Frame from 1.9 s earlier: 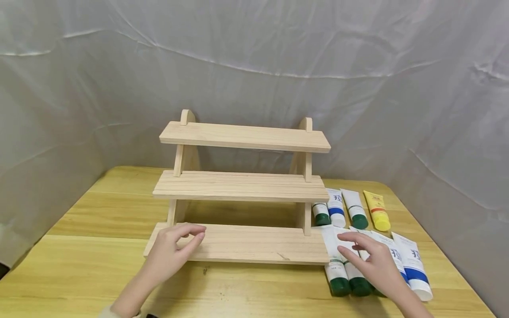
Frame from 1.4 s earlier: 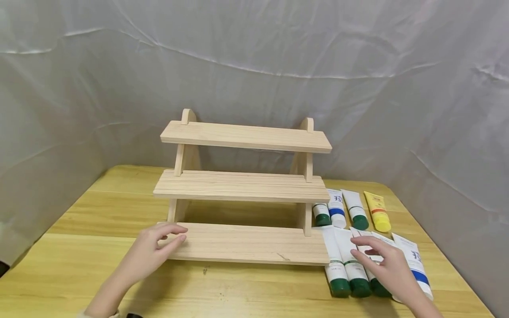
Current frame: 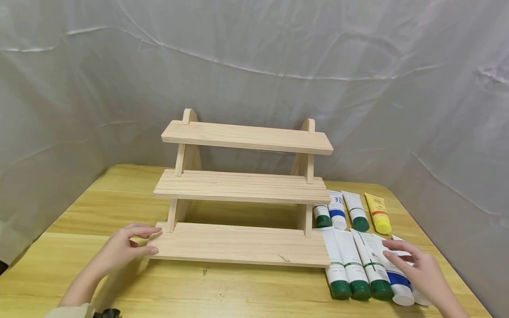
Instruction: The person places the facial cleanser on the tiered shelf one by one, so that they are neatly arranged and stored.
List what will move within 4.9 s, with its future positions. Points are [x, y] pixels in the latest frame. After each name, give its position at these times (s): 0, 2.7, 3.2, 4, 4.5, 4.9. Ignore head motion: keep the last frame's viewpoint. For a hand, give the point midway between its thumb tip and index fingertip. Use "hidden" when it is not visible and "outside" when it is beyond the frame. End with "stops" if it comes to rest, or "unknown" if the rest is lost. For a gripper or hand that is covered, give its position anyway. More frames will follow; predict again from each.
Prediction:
white and blue cleanser tube: [412, 265] [413, 270] [414, 270] [426, 261] [425, 248] [418, 240]
right hand: [382, 246] [410, 268] [411, 269] [416, 253] [415, 240] [408, 233]

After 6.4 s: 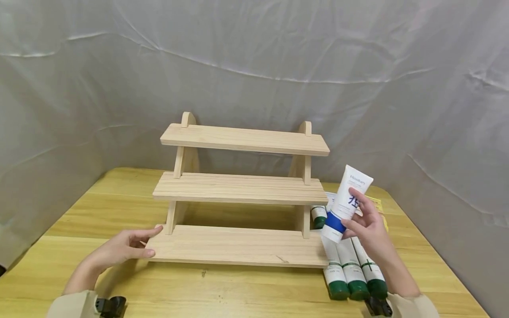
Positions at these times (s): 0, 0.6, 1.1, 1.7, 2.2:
white and blue cleanser tube: [345, 204] [323, 193] [313, 180] [294, 160] hidden
right hand: [346, 202] [324, 194] [312, 182] [293, 165] unknown

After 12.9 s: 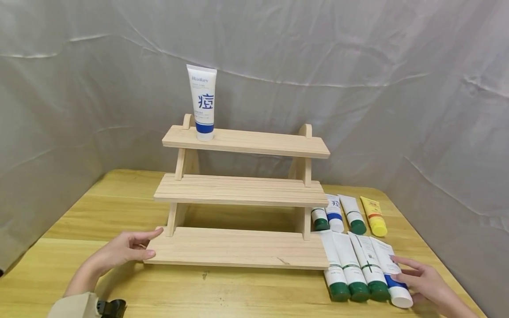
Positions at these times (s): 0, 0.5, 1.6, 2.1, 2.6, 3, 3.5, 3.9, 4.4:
white and blue cleanser tube: [393, 271] [399, 263] [397, 231] [384, 213] [362, 194] [343, 178] [322, 158] [301, 142] [287, 127]
right hand: [390, 266] [401, 258] [397, 225] [385, 209] [363, 190] [344, 178] [323, 159] [303, 146] [287, 129]

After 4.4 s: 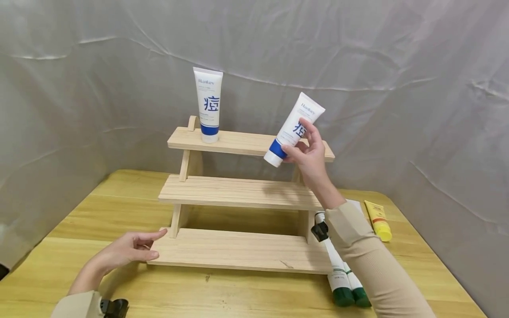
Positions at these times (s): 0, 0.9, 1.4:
white and blue cleanser tube: [293, 130] [273, 114] hidden
right hand: [292, 132] [270, 119] unknown

